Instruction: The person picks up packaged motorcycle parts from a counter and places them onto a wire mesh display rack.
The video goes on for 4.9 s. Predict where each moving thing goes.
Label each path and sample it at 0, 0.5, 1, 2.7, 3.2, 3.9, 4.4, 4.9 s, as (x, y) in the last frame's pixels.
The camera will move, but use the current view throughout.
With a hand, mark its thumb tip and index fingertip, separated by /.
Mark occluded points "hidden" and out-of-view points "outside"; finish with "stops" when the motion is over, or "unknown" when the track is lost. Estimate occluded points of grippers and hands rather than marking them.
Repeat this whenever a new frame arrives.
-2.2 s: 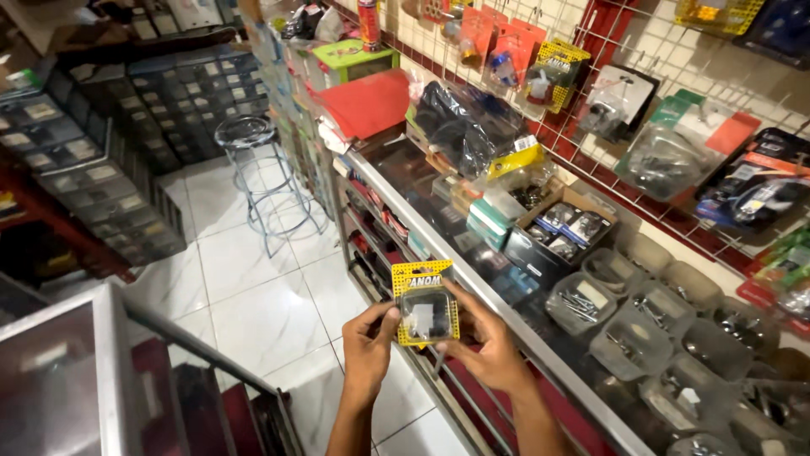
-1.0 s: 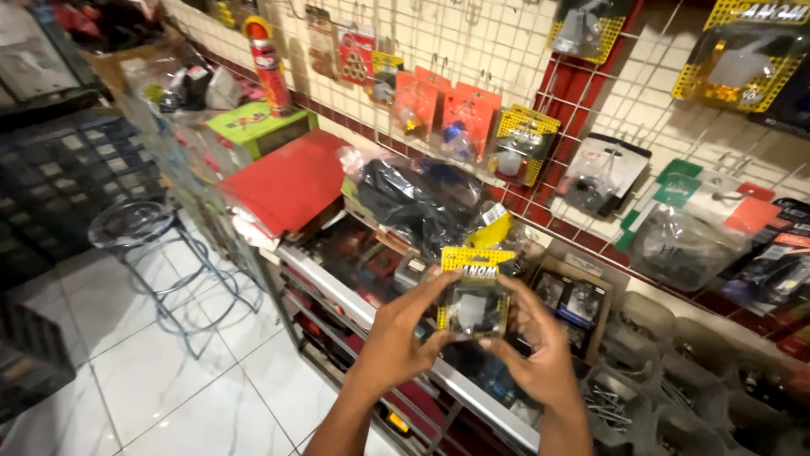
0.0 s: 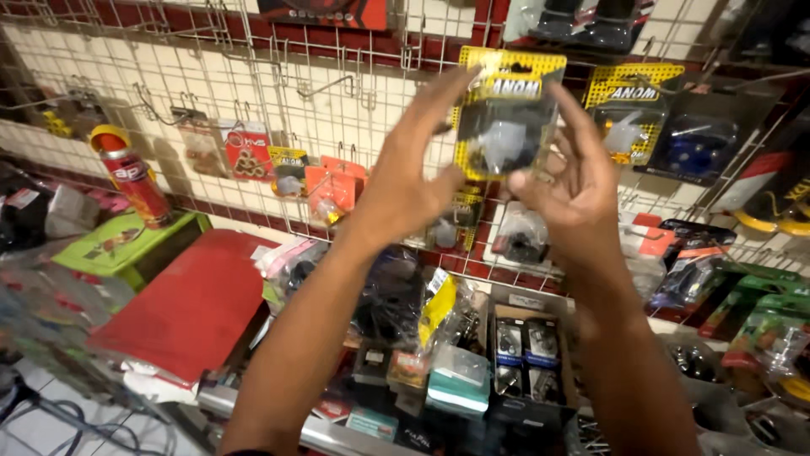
yellow ANOM blister pack with black part: (506, 117) (491, 72) (482, 94) (482, 100) (483, 99) (481, 100) (484, 112) (480, 114)
left hand: (455, 166)/(474, 71) outside/(487, 6) (490, 36)/(490, 34) unknown
right hand: (508, 169)/(556, 80) (487, 119)/(538, 32) (480, 135)/(525, 58) (483, 135)/(513, 71) (478, 140)/(512, 74) (487, 143)/(514, 89) (488, 139)/(521, 96) (491, 143)/(519, 93)

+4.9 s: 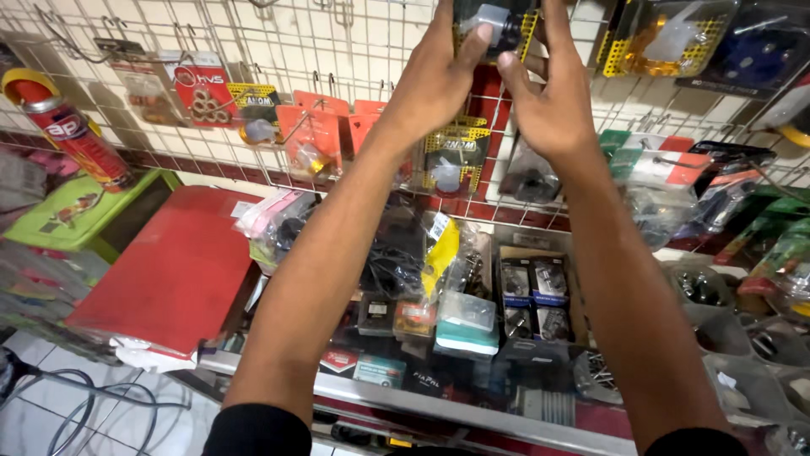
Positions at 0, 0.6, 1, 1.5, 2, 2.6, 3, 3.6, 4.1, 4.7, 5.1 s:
yellow ANOM blister pack with black part: (495, 18) (485, 48) (485, 48) hidden hidden hidden hidden hidden hidden hidden hidden
left hand: (486, 29)/outside (430, 214)/(397, 148) (350, 379)/(314, 346) outside outside unknown
right hand: (503, 61)/outside (461, 244)/(458, 192) (382, 395)/(356, 356) outside outside unknown

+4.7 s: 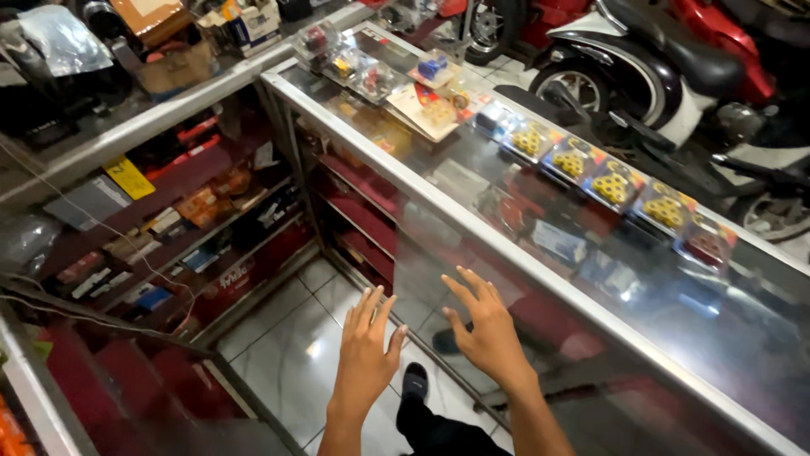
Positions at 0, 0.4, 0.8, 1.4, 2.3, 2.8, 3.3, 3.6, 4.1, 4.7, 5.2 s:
beige and red blister pack with blue part: (434, 68) (434, 68) (434, 68) (434, 68) (434, 68) (436, 63) (438, 38) (443, 50) (487, 169) (533, 356) outside
left hand: (404, 327)/(393, 298) (381, 237)/(371, 209) (398, 186)/(390, 159) (413, 109)/(414, 81) (429, 45)/(421, 27) (434, 61)/(427, 61) (428, 43)/(424, 24) (420, 53)/(431, 23) (467, 139)/(486, 145) (528, 317)/(533, 332) outside
right hand: (447, 310)/(444, 277) (414, 218)/(412, 185) (424, 166)/(423, 137) (426, 115)/(431, 89) (423, 51)/(441, 36) (427, 62)/(442, 56) (423, 48)/(438, 37) (431, 56)/(458, 43) (463, 165)/(506, 161) (498, 354)/(556, 379) outside

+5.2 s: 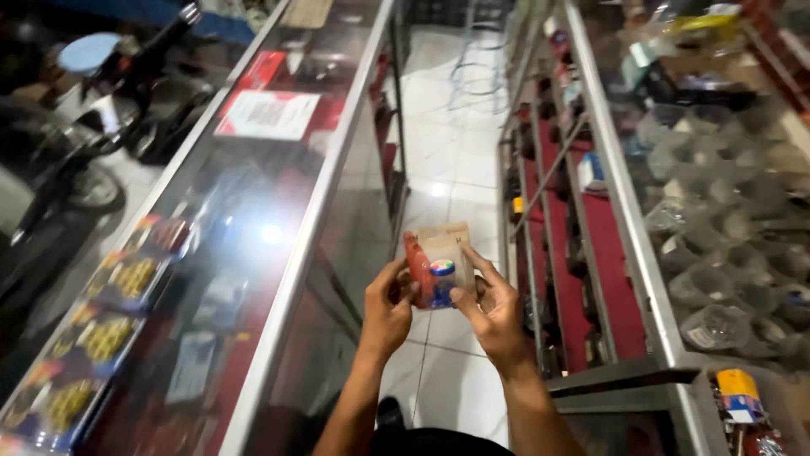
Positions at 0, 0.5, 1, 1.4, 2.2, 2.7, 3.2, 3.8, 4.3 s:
beige and red blister pack with blue part: (439, 267) (468, 210) (511, 145) (556, 112) (580, 58) (547, 3) outside outside outside
left hand: (414, 283)/(412, 255) (448, 258)/(449, 185) (493, 176)/(503, 121) (533, 136)/(551, 84) (566, 80)/(579, 30) (525, 23)/outside outside outside outside
right hand: (450, 290)/(461, 243) (473, 234)/(494, 199) (516, 163)/(532, 136) (569, 124)/(583, 103) (578, 75)/(601, 52) (544, 28)/outside (547, 15)/outside outside outside

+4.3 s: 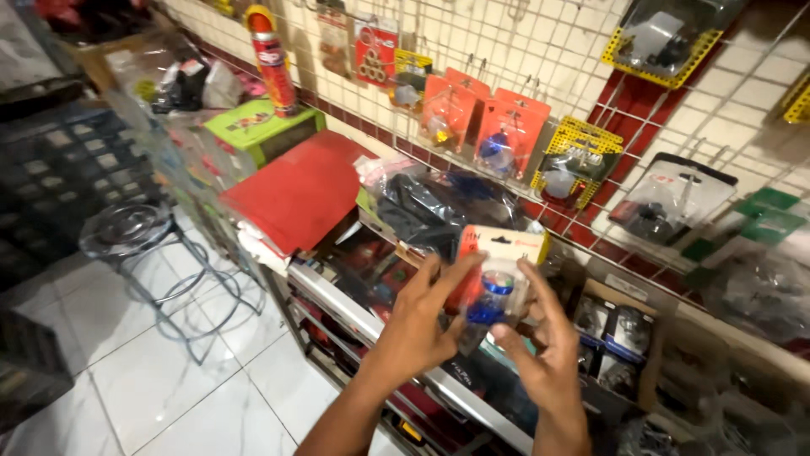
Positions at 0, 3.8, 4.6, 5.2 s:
beige and red blister pack with blue part: (494, 280) (534, 6) stops
right hand: (494, 327)/(522, 264) (554, 50)/outside (548, 50)/outside unknown

